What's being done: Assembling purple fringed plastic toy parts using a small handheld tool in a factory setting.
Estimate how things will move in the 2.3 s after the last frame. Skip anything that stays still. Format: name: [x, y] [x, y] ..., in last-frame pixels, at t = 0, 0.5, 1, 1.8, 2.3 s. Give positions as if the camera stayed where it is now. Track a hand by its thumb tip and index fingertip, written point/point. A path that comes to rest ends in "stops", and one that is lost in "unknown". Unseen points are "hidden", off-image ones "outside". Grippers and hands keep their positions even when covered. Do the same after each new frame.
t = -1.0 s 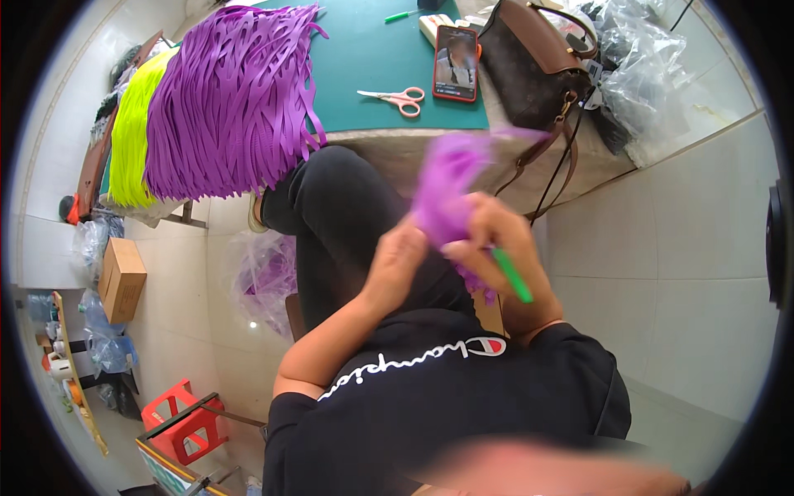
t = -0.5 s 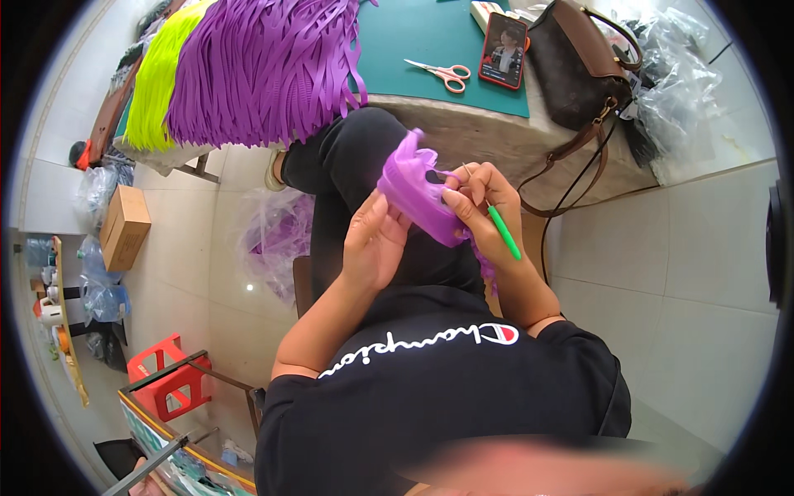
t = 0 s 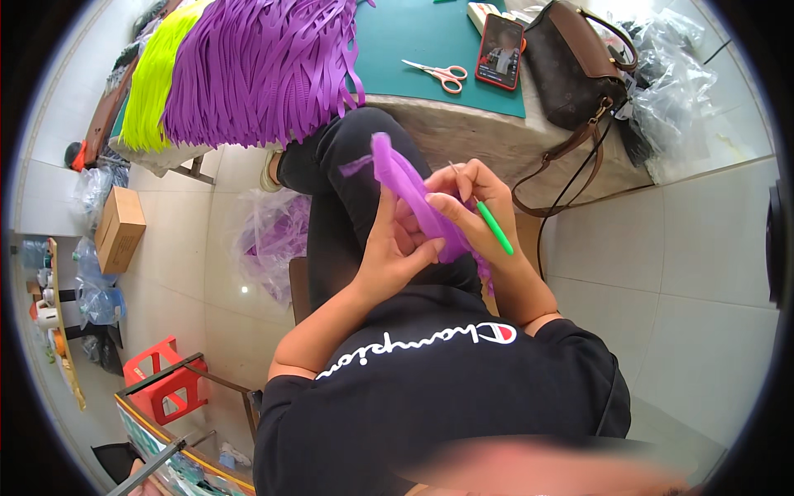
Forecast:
purple translucent mesh piece: [416, 198] [436, 214] [403, 207] [394, 212] [445, 239]
green-handled hook tool: [490, 222] [494, 241] [509, 228] [491, 207] [538, 107]
left hand: [439, 242]/[394, 163] [400, 208]/[432, 201] [399, 204]/[404, 187] [412, 211]/[410, 196] [450, 274]/[456, 260]
right hand: [439, 193]/[467, 196] [448, 196]/[477, 207] [485, 205]/[474, 197] [454, 207]/[446, 202] [498, 98]/[492, 99]

